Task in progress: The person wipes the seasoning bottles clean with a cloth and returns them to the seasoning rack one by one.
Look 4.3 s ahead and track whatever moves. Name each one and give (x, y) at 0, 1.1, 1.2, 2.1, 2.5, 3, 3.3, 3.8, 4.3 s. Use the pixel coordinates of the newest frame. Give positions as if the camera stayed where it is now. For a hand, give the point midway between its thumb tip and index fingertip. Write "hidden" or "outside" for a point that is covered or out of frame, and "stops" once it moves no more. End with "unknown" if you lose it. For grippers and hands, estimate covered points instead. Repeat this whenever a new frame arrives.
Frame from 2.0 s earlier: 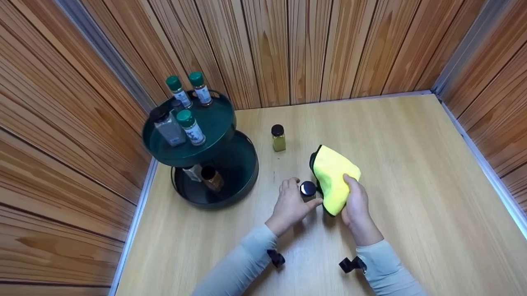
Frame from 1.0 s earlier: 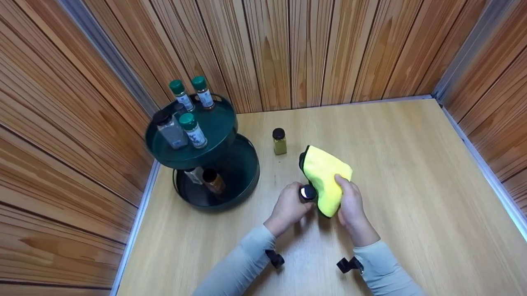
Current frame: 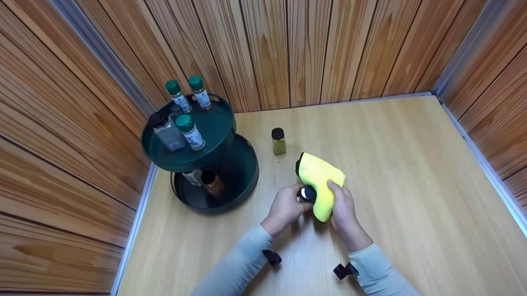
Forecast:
black-capped bottle of gray-green seasoning: (307, 195) (308, 194) (308, 195) (307, 195) (307, 195) (302, 185) (308, 186) (300, 183) (305, 181)
left hand: (315, 199) (315, 199) (315, 199) (316, 200) (315, 200) (314, 189) (314, 184) (306, 182) (309, 179)

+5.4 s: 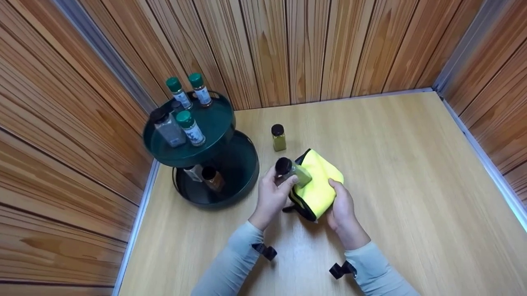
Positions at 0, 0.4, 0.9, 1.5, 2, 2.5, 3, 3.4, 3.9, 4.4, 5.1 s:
black-capped bottle of gray-green seasoning: (294, 172) (295, 176) (287, 172) (263, 172) (245, 175) (232, 174) stops
left hand: (298, 171) (297, 175) (290, 170) (268, 171) (250, 173) (236, 172) (236, 171) stops

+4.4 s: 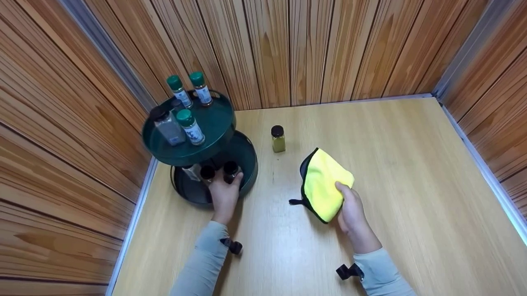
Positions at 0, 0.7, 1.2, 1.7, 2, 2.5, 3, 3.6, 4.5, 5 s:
yellow cloth with black trim: (325, 184) (325, 184) (326, 184) (328, 183) (329, 182) (330, 183) (329, 182) (330, 182) (333, 178) (335, 175)
black-capped bottle of yellow-green seasoning: (278, 139) (278, 139) (278, 139) (278, 139) (278, 139) (278, 139) (278, 139) (278, 139) (285, 139) (291, 160)
left hand: (238, 170) (237, 168) (238, 162) (256, 152) (265, 144) (273, 136) (278, 136) (281, 139) (289, 139) (295, 161)
right hand: (338, 182) (338, 182) (338, 184) (339, 181) (341, 181) (341, 181) (341, 181) (341, 181) (344, 177) (347, 175)

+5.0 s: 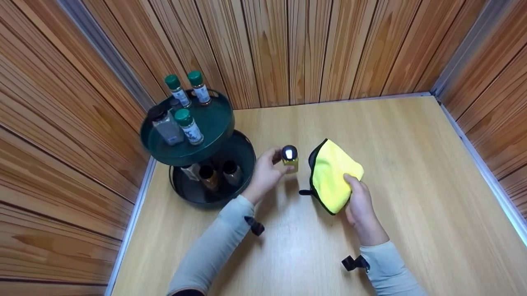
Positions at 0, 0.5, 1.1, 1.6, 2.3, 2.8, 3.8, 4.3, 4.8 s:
yellow cloth with black trim: (333, 174) (333, 171) (331, 165) (320, 167) (293, 172) (292, 188) (290, 189) (290, 176) (289, 189)
black-capped bottle of yellow-green seasoning: (290, 159) (297, 182) (300, 189) (299, 190) hidden hidden hidden hidden hidden
left hand: (294, 160) (302, 183) (305, 191) stops
right hand: (345, 174) (345, 171) (339, 167) (327, 169) (302, 181) (306, 194) (304, 197) (303, 185) (304, 198)

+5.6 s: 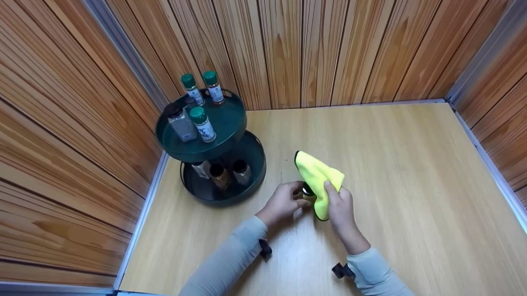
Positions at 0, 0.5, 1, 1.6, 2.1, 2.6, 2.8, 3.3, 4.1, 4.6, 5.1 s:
yellow cloth with black trim: (319, 179) (324, 186) (324, 188) (324, 187) (326, 184) (326, 179) (325, 187) (335, 181) (340, 178) (337, 174) (331, 170)
right hand: (327, 187) (332, 189) (332, 191) (331, 190) (334, 188) (337, 182) (331, 192) (349, 179) (354, 178) (350, 174) (341, 173)

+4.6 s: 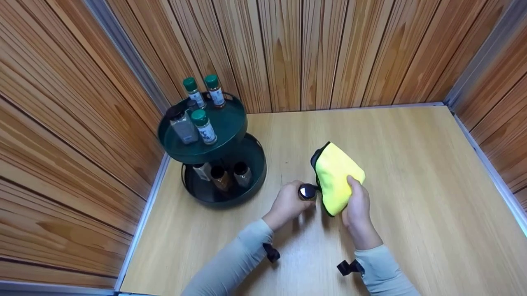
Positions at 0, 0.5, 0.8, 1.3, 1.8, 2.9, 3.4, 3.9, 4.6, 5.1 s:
yellow cloth with black trim: (336, 176) (330, 172) (321, 178) (323, 180) (321, 188) (321, 182) (323, 178) (322, 185) (331, 180) (334, 178)
right hand: (349, 175) (341, 174) (330, 182) (332, 181) (330, 190) (330, 186) (335, 179) (331, 187) (344, 178) (347, 178)

